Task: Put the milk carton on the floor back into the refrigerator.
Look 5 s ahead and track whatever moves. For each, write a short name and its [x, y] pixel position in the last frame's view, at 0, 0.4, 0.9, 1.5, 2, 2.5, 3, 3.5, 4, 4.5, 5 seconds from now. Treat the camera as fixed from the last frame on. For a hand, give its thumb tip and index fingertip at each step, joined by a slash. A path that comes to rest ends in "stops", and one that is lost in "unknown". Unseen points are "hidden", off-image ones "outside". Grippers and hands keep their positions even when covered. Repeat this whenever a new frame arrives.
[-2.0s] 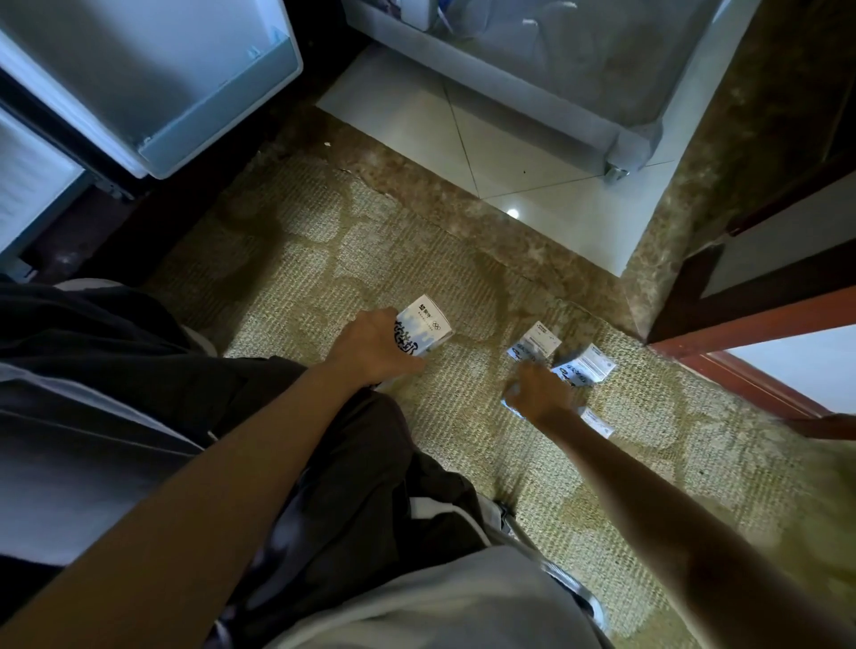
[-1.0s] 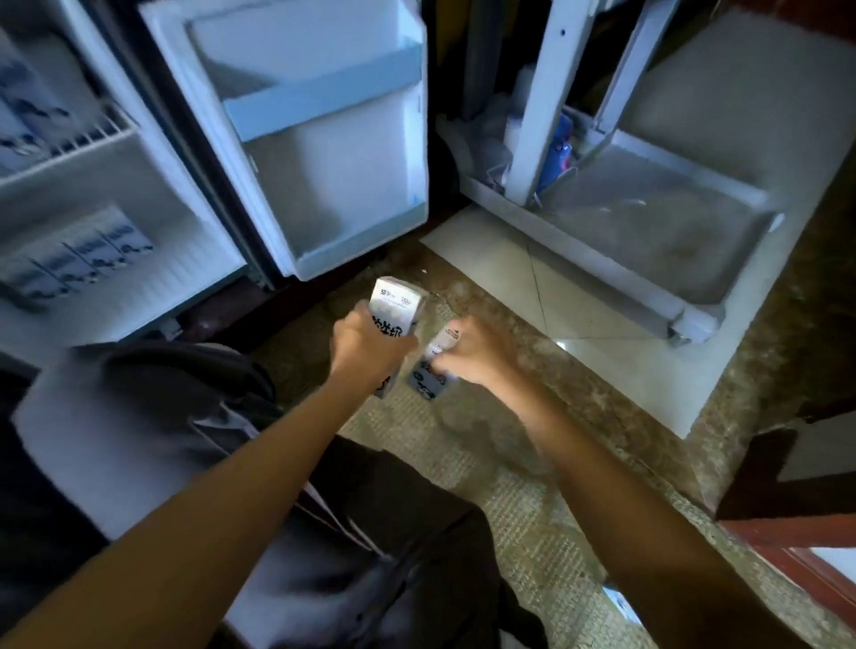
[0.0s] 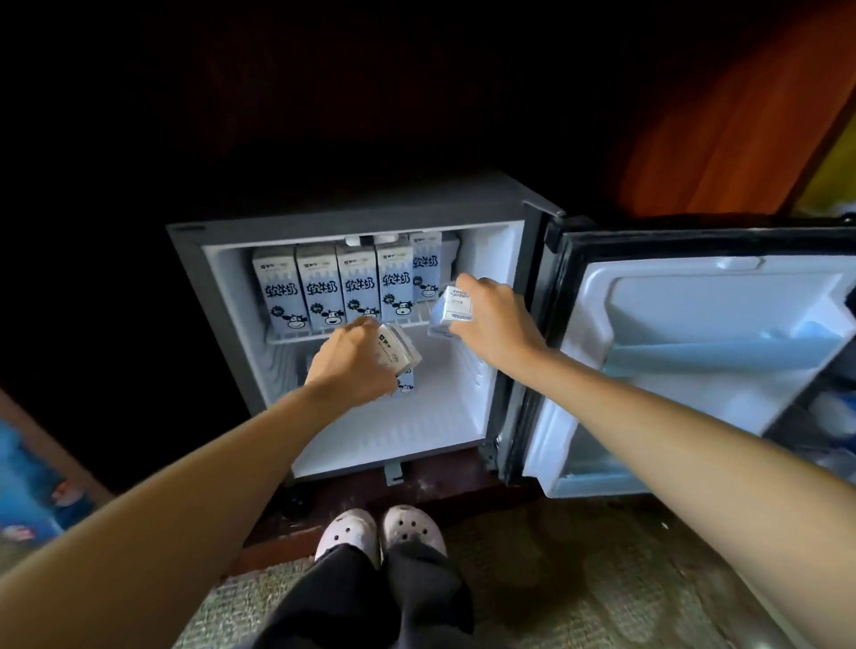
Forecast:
blue and white milk carton: [393, 352] [410, 335] [412, 334] [412, 334] [367, 376] [343, 393] [331, 390] [330, 385] [329, 387] stops
blue and white milk carton: [451, 309] [430, 282] stops
left hand: [388, 375]/[383, 345] [396, 344]/[394, 319] [403, 348]/[397, 310] [396, 348]/[391, 309] [376, 382]/[355, 361] [355, 383]/[326, 374] [341, 388]/[322, 381] [343, 383]/[321, 380] [344, 392]/[316, 388] [354, 403]/[354, 406] [639, 544]/[629, 528]
right hand: [452, 324]/[458, 298] [439, 293]/[433, 266] [453, 286]/[444, 233] [438, 310]/[441, 309] [426, 387]/[416, 369] [343, 436]/[351, 430] [338, 413]/[336, 417] [338, 409]/[338, 409] [341, 409]/[340, 412] [399, 380]/[388, 378] [732, 589]/[704, 563]

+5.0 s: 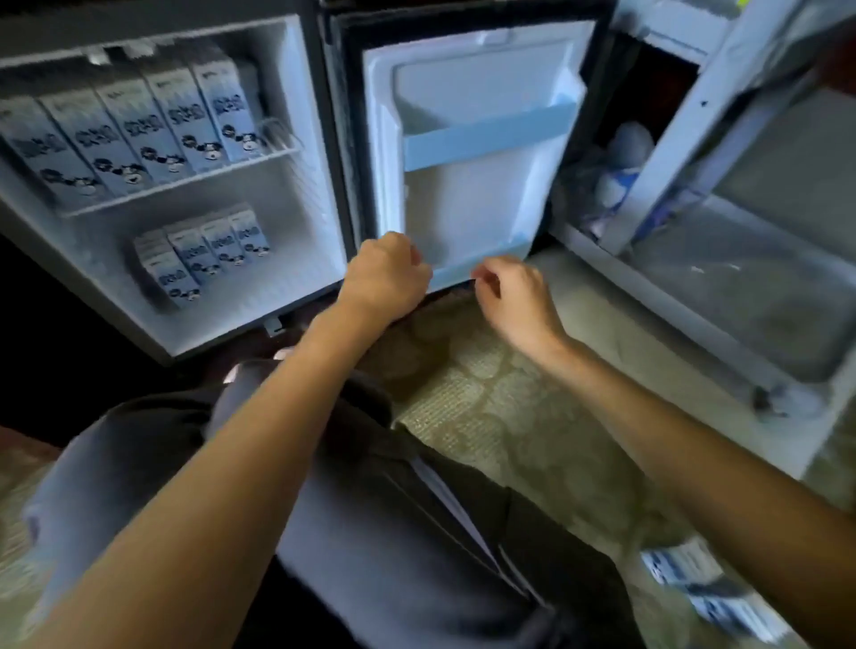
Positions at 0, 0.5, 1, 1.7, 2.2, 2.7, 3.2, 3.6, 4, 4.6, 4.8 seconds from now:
blue and white milk carton: [679, 563] [679, 563] [692, 554] [670, 564] [689, 567] [687, 585] [672, 537] [595, 370] [401, 275] [190, 286] [176, 288]
blue and white milk carton: hidden outside outside outside outside outside [692, 638] [623, 431] [455, 305] [249, 265] [228, 260]
left hand: [417, 258]/[419, 259] [629, 454]/[616, 457] [664, 560]/[665, 571] [662, 573]/[644, 530] [680, 605]/[662, 554] [672, 618]/[658, 561] [674, 572]/[650, 522] [607, 386]/[568, 339] [420, 267]/[388, 242] [217, 278]/[179, 266] [197, 296]/[173, 281]
right hand: [485, 275]/[474, 271] [656, 462]/[643, 465] [676, 562]/[693, 531] [677, 559]/[674, 547] [716, 549]/[703, 549] outside [716, 633]/[706, 612] [611, 429]/[618, 413] [442, 298]/[453, 274] [259, 256]/[240, 244] [234, 249]/[216, 240]

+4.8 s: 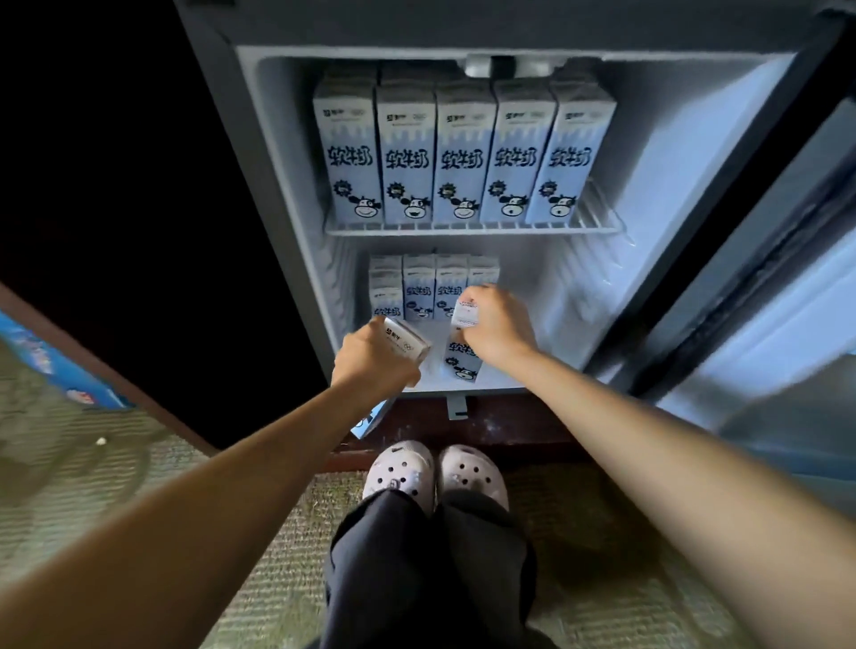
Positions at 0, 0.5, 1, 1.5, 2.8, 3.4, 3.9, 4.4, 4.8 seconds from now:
blue and white milk carton: [397, 356] [387, 343] [386, 337] [389, 334] [456, 311] [455, 304] stops
blue and white milk carton: [465, 343] [426, 319] [427, 313] [421, 302] stops
left hand: [414, 374]/[395, 340] [399, 362]/[388, 335] [397, 358]/[386, 335] [401, 350]/[389, 321] [416, 323]/[424, 332] [420, 338]/[424, 318] [458, 324]/[467, 336] outside unknown
right hand: [475, 326]/[459, 305] [429, 319]/[421, 281] [427, 336]/[430, 313] [423, 326]/[428, 313] [456, 333]/[454, 318] [455, 327]/[455, 322] [506, 338]/[507, 323] outside unknown

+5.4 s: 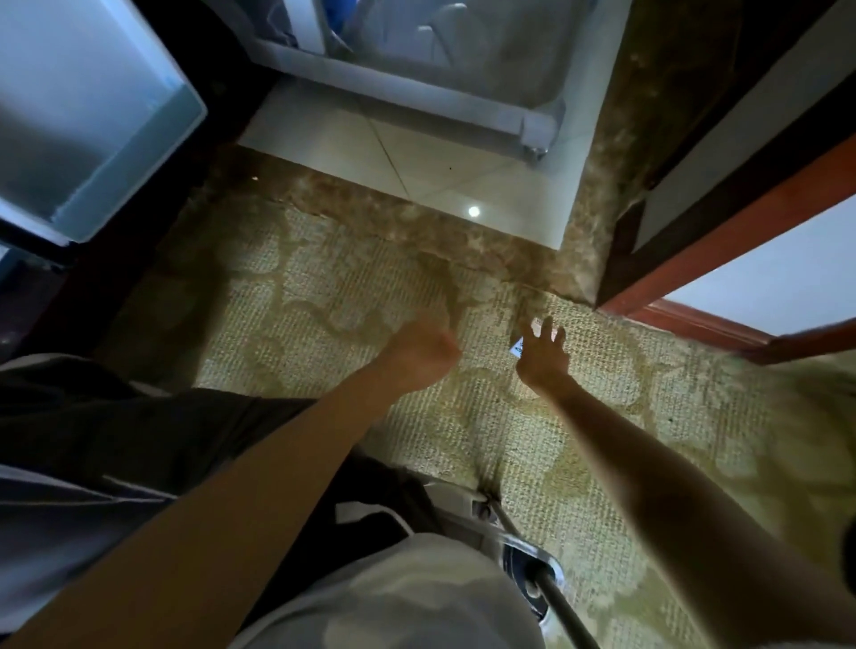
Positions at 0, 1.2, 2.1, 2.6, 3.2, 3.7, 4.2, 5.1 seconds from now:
blue and white milk carton: [527, 340] [126, 242] outside outside outside outside outside outside
left hand: [445, 343]/[449, 360] [182, 275]/[150, 224] outside outside outside outside outside outside
right hand: [531, 357]/[529, 317] [182, 232]/[141, 213] outside outside outside outside outside outside

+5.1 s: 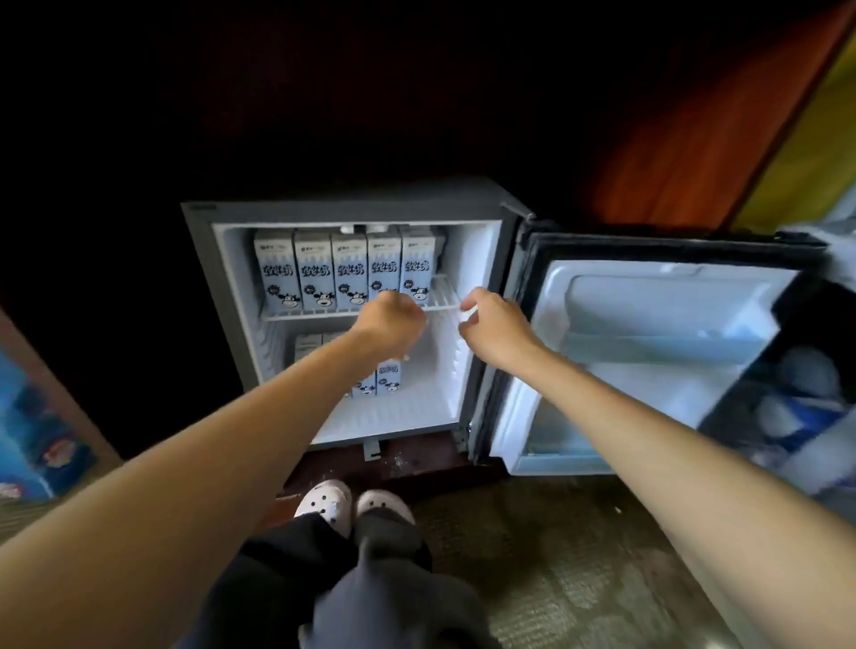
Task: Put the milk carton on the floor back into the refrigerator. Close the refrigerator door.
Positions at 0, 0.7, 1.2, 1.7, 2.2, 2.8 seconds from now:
mini refrigerator door: [649, 355] [649, 352] [649, 380] [607, 491] [351, 424] [351, 348]
left hand: [413, 312]/[426, 325] [654, 251]/[661, 230] [661, 272]/[672, 237] [578, 324]/[600, 275] [320, 309]/[316, 260] [271, 278]/[260, 209]
right hand: [470, 320]/[461, 307] [721, 209]/[707, 215] [727, 250]/[706, 254] [724, 306]/[643, 298] [416, 277]/[396, 261] [361, 268]/[342, 205]

